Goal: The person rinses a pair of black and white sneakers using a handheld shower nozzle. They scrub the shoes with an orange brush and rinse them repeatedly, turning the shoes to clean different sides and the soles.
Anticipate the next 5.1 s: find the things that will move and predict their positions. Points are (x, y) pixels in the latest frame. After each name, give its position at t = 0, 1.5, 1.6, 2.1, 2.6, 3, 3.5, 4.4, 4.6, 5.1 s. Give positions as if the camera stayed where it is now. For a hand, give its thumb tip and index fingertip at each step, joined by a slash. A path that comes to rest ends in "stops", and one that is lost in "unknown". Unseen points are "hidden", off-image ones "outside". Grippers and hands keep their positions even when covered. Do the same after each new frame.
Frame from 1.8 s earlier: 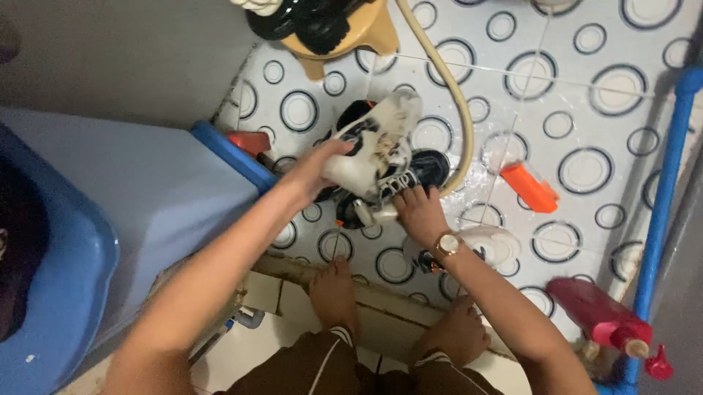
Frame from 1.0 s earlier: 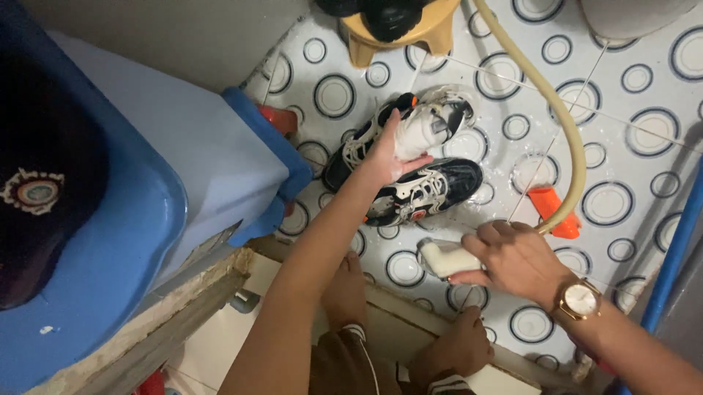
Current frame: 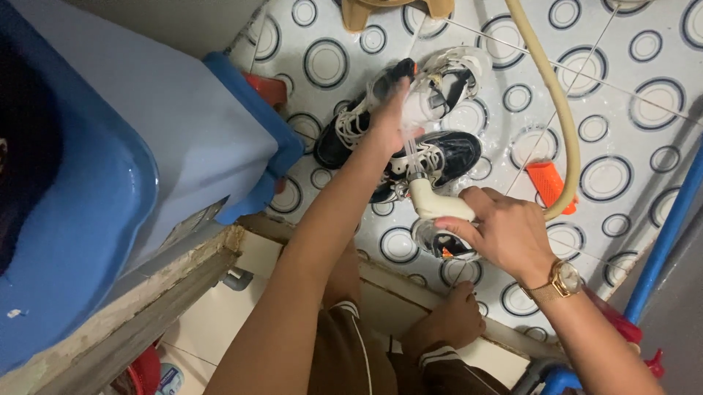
white sneaker with black trim: (439, 90) (452, 108) (454, 106) (451, 104) (450, 106) (448, 97) (437, 93) (443, 92) (448, 88) (435, 86)
cream spray nozzle with hose: (442, 203) (456, 201) (448, 204) (478, 171) (511, 151) (515, 156) (521, 147) (507, 152) (503, 163) (499, 181)
left hand: (404, 77)/(401, 94) (430, 107)/(413, 105) (433, 106)/(412, 105) (431, 104)/(410, 105) (423, 113)/(416, 108) (409, 102)/(403, 108) (395, 92)/(410, 112) (406, 97)/(401, 113) (416, 116)/(393, 120) (447, 116)/(444, 126)
right hand: (442, 227)/(469, 207) (456, 219)/(483, 213) (448, 223)/(478, 214) (477, 189)/(506, 184) (516, 167)/(540, 178) (525, 171)/(541, 185) (534, 162)/(544, 183) (525, 165)/(529, 179) (514, 173)/(522, 183) (509, 197)/(518, 196)

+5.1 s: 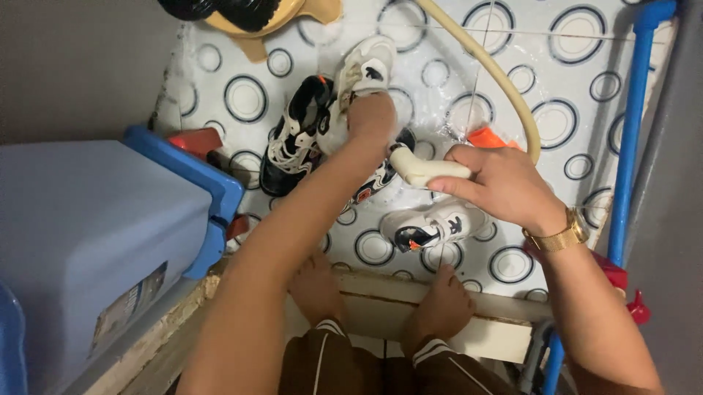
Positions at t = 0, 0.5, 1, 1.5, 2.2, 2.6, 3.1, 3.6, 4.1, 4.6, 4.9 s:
white sneaker with black trim: (360, 86) (364, 73) (369, 83) (367, 84) (368, 86) (368, 86) (367, 86) (367, 88) (373, 77) (389, 81) (391, 86)
cream spray nozzle with hose: (424, 170) (422, 177) (408, 162) (404, 155) (402, 164) (405, 164) (426, 139) (445, 116) (429, 141) (434, 125) (435, 129)
left hand: (383, 110)/(382, 121) (360, 96)/(360, 104) (363, 61)/(350, 74) (370, 62)/(364, 66) (369, 65)/(356, 80) (370, 66)/(356, 80) (371, 68)/(367, 66) (369, 70)/(364, 71) (365, 91)/(357, 51) (390, 113)/(388, 81) (416, 128)/(412, 84)
right hand: (434, 184)/(449, 179) (431, 194)/(458, 188) (412, 178)/(448, 181) (406, 175)/(442, 170) (411, 180)/(446, 188) (415, 179)/(449, 187) (438, 154)/(468, 163) (461, 125)/(497, 147) (448, 148)/(480, 169) (449, 137)/(480, 156) (448, 140)/(476, 158)

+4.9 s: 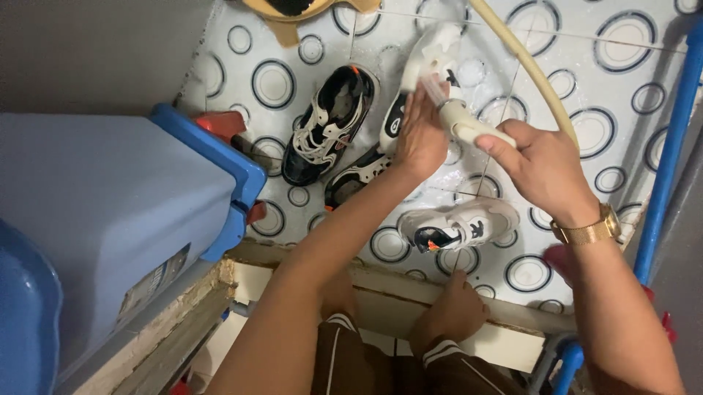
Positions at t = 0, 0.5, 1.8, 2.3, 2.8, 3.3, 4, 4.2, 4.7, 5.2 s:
white sneaker with black trim: (423, 79) (400, 76) (381, 72) (385, 76) (395, 122) (395, 120) (386, 123) stops
cream spray nozzle with hose: (469, 126) (444, 168) (440, 169) (446, 164) (432, 193) (408, 217) (497, 128) (533, 128) (565, 208) (540, 227)
left hand: (444, 124)/(445, 78) (409, 144)/(367, 80) (373, 92)/(373, 107) (348, 93)/(378, 103) (373, 151)/(362, 129) (382, 149)/(361, 121) (515, 205)/(506, 148) (545, 174)/(522, 134) (550, 230)/(545, 203) (531, 243)/(513, 228)
right hand: (482, 138)/(509, 160) (454, 182)/(478, 191) (453, 187)/(471, 180) (459, 182)/(489, 189) (446, 212)/(479, 206) (416, 236)/(441, 222) (522, 154)/(502, 138) (576, 142)/(513, 110) (633, 105)/(596, 99) (569, 118)/(558, 134)

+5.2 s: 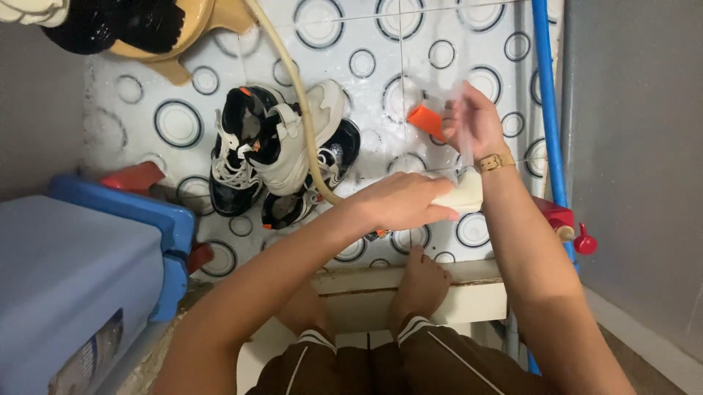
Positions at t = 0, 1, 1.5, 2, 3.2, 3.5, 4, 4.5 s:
cream spray nozzle with hose: (461, 195) (446, 185) (441, 175) (442, 176) (440, 177) (439, 177) (438, 179) (438, 185)
left hand: (457, 213)/(442, 203) (446, 202)/(436, 193) (443, 193)/(433, 180) (444, 193)/(435, 181) (442, 196)/(435, 183) (442, 196)/(435, 183) (441, 199)/(434, 184) (440, 204)/(431, 189)
right hand: (462, 89)/(458, 105) (409, 136)/(410, 122) (427, 127)/(426, 126) (434, 135)/(431, 116) (426, 123)/(427, 121) (427, 122)/(424, 125) (427, 120)/(422, 134) (421, 132)/(419, 113)

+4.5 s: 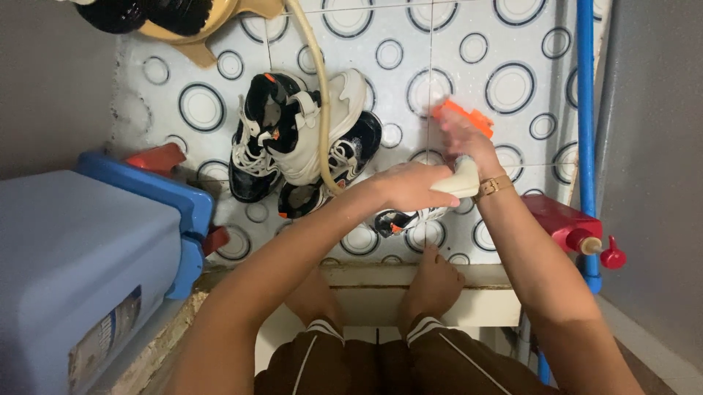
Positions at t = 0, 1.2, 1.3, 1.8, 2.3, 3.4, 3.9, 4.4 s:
white sneaker with black trim: (315, 126) (315, 126) (315, 126) (315, 126) (315, 126) (324, 128) (323, 132) (332, 135)
cream spray nozzle with hose: (459, 182) (460, 188) (461, 187) (464, 182) (506, 66) (336, 225) (366, 198) (353, 205)
left hand: (460, 202)/(451, 186) (462, 209)/(453, 194) (462, 208)/(453, 196) (462, 203)/(458, 186) (512, 110)/(493, 72) (314, 142)/(306, 158) (343, 181)/(337, 138) (372, 193)/(362, 154)
right hand: (445, 126)/(443, 107) (436, 143)/(451, 107) (433, 114)/(429, 141) (424, 121)/(423, 121) (512, 122)/(465, 69) (345, 240)/(361, 214) (381, 215)/(402, 187) (360, 227)/(399, 200)

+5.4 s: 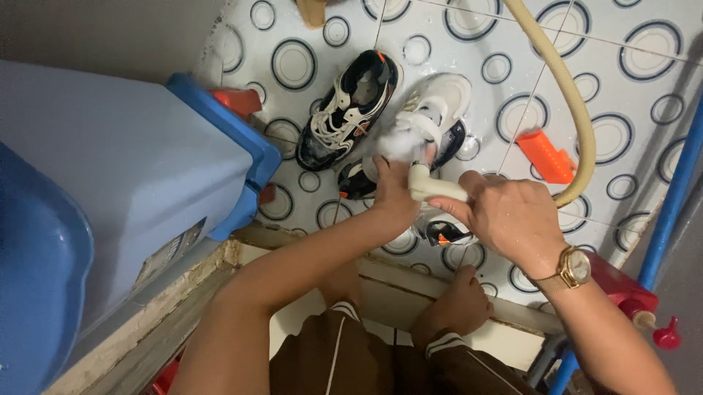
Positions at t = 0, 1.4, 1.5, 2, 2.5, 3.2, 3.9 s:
white sneaker with black trim: (423, 126) (418, 122) (416, 122) (414, 121) (414, 120) (408, 88) (407, 93)
cream spray nozzle with hose: (434, 188) (438, 189) (431, 193) (423, 197) (416, 202) (446, 189) (436, 177)
left hand: (421, 182)/(431, 146) (406, 171)/(403, 165) (404, 172)/(402, 162) (386, 147)/(381, 137) (388, 129)/(380, 122) (406, 103)/(445, 68) (423, 112)/(440, 83)
right hand: (438, 202)/(472, 201) (442, 204)/(471, 204) (435, 209)/(463, 206) (429, 212)/(456, 206) (422, 218)/(451, 209) (456, 213)/(491, 201) (439, 200)/(485, 193)

